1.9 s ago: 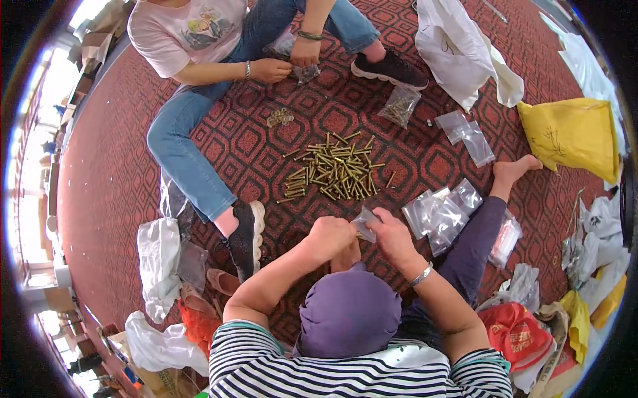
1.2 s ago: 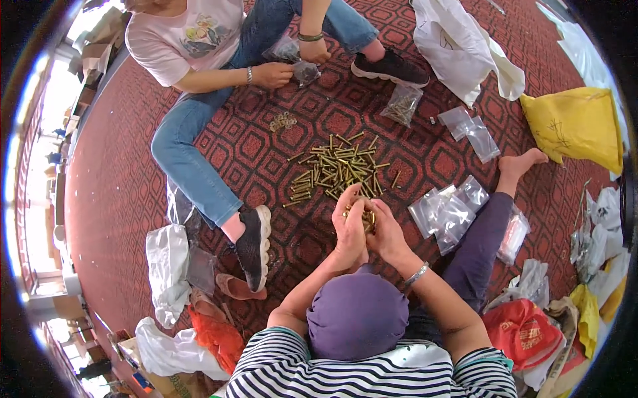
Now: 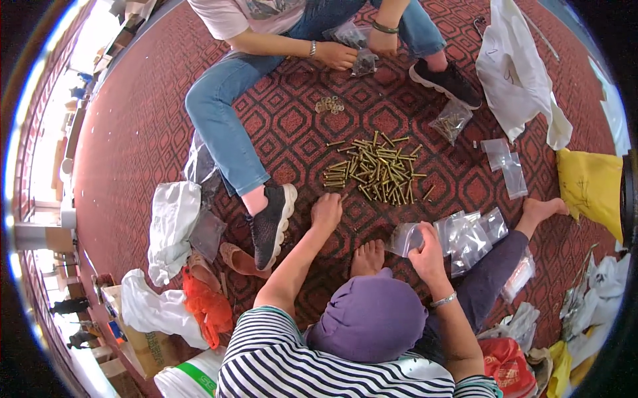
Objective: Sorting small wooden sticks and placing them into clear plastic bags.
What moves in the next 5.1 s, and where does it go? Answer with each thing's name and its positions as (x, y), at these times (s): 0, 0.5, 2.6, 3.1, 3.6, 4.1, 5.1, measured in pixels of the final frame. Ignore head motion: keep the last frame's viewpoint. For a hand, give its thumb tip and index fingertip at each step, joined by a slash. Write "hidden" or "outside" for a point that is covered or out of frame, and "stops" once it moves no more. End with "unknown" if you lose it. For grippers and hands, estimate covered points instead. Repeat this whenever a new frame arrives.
bunch of brass-colored sticks: (337, 199) (342, 205) (330, 174) (326, 196) (338, 190) (341, 209) (336, 179)
left hand: (338, 206)/(336, 203) (335, 209)/(333, 209) (334, 180)/(330, 179) (335, 191)/(333, 194) (341, 196)/(335, 193) (347, 205)/(348, 208) (333, 189)/(328, 188)

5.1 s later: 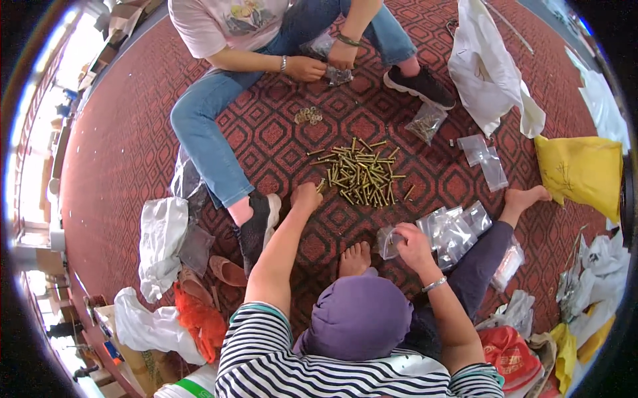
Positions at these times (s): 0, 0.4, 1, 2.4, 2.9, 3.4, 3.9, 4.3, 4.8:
clear plastic bag: (389, 242) (391, 235) (384, 239) (384, 235) (422, 178) (436, 140) stops
clear plastic bag: hidden hidden hidden hidden hidden hidden (429, 229) (411, 223) (405, 219)
bunch of brass-colored sticks: (319, 187) (360, 216) (385, 236) hidden hidden hidden hidden hidden hidden
left hand: (316, 197)/(311, 196) (358, 224)/(356, 225) (393, 240)/(386, 243) (390, 214)/(398, 210) (364, 207)/(368, 203) (360, 211)/(362, 207) (362, 223)/(365, 217) (388, 230)/(390, 221) (396, 236)/(395, 226)
right hand: (402, 242)/(394, 233) (400, 241)/(395, 225) (389, 246)/(391, 230) (383, 239)/(386, 217) (431, 182)/(425, 172) (469, 189)/(468, 184) (432, 222)/(443, 215) (425, 229)/(427, 228) (398, 241)/(397, 234)

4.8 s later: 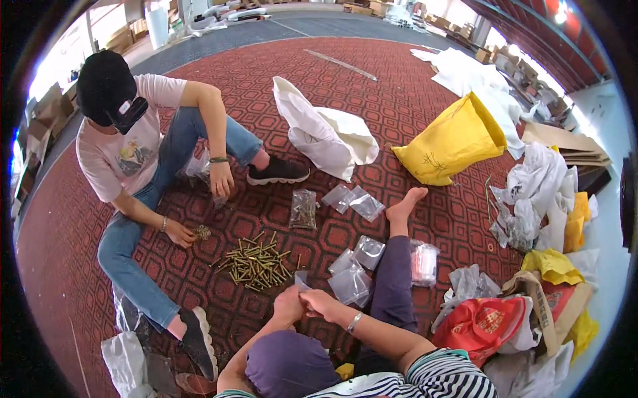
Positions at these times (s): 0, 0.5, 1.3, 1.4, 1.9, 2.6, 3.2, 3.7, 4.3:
clear plastic bag: (302, 283) (303, 298) (308, 310) (310, 311) (314, 316) (310, 321) stops
bunch of brass-colored sticks: hidden hidden hidden (258, 276) (243, 301) (258, 298) (252, 307) (266, 293) (257, 294)
left hand: (305, 299)/(300, 292) (295, 299)/(290, 290) (266, 284)/(267, 280) (265, 285)/(266, 281) (251, 292)/(254, 294) (259, 304)/(252, 299) (253, 296)/(257, 295) (268, 294)/(262, 298) (258, 301)/(256, 305)
right hand: (302, 301)/(301, 297) (313, 298)/(309, 291) (321, 307)/(311, 300) (322, 308)/(312, 302) (323, 310)/(313, 303) (319, 314)/(308, 308) (318, 314)/(308, 308) (318, 317)/(308, 310) (317, 319)/(308, 314)

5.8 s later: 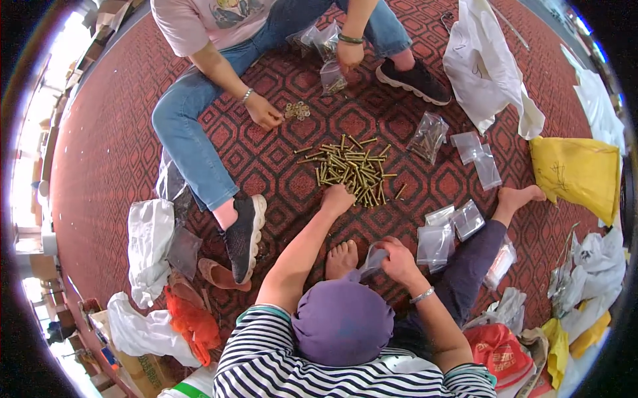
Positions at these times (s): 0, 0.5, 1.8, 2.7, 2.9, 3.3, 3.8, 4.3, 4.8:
clear plastic bag: (374, 260) (371, 238) (371, 223) (370, 229) stops
bunch of brass-colored sticks: (347, 193) (344, 215) (370, 217) hidden hidden hidden hidden hidden hidden
bunch of brass-colored sticks: hidden hidden hidden hidden (321, 177) (308, 203) (312, 176) (306, 190) (301, 204)
left hand: (350, 197)/(345, 199) (350, 224)/(349, 225) (366, 203)/(377, 194) (325, 172)/(316, 169) (323, 184)/(315, 180) (307, 195)/(311, 196) (314, 181)/(311, 180) (309, 196)/(301, 189) (310, 184)/(305, 181)
right hand: (385, 258)/(379, 247) (382, 242)/(378, 225) (370, 231)/(374, 206) (384, 236)/(381, 216) (387, 238)/(383, 219) (390, 242)/(386, 224) (390, 242)/(386, 224) unknown

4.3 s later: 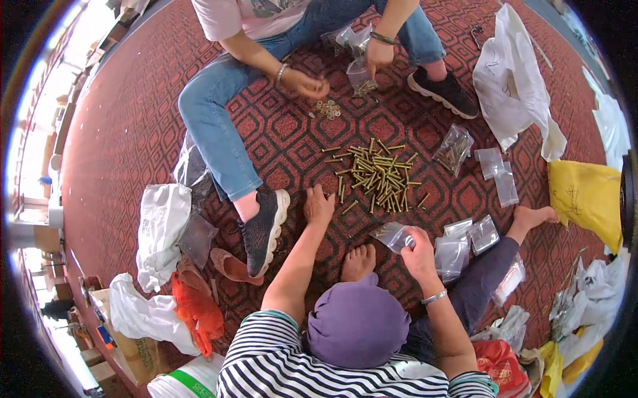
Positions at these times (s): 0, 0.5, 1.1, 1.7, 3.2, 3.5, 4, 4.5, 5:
bunch of brass-colored sticks: (327, 190) (319, 204) (334, 204) (353, 201) (355, 202) (368, 191) (363, 223) (377, 231) (392, 228)
left hand: (328, 196)/(321, 188) (331, 184)/(326, 180) (342, 187)/(342, 190) (350, 204)/(348, 202) (365, 196)/(363, 198) (369, 194)/(364, 195) (363, 228)/(360, 230) (391, 230)/(393, 236) (390, 211)/(399, 209)

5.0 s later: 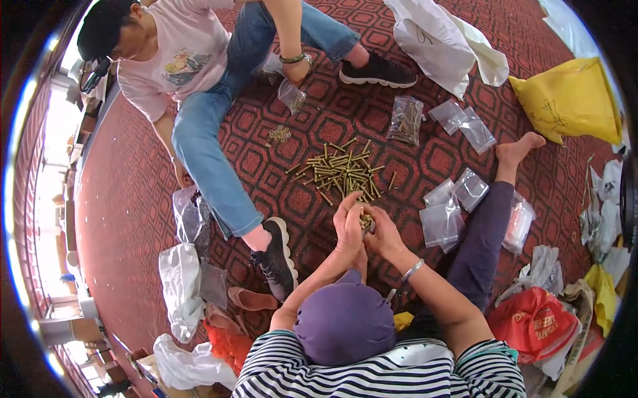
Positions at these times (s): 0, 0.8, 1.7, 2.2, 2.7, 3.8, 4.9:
clear plastic bag: (367, 223) (396, 156) (400, 131) stops
clear plastic bag: hidden hidden (424, 225) (389, 226) (391, 245) (384, 263) (381, 260)
bunch of brass-colored sticks: hidden hidden hidden hidden hidden (342, 207) (330, 195)
left hand: (355, 203)/(364, 198) (347, 207)/(355, 203) (377, 228)/(378, 220) (376, 226)/(373, 213) (382, 234)/(386, 223) (343, 211)/(343, 199) (331, 193)/(323, 197)
right hand: (366, 234)/(363, 208) (403, 162)/(397, 152) (424, 223)/(423, 218) (404, 226)/(404, 220) (396, 232)/(393, 226) (395, 251)/(389, 246) (394, 252)/(388, 247)

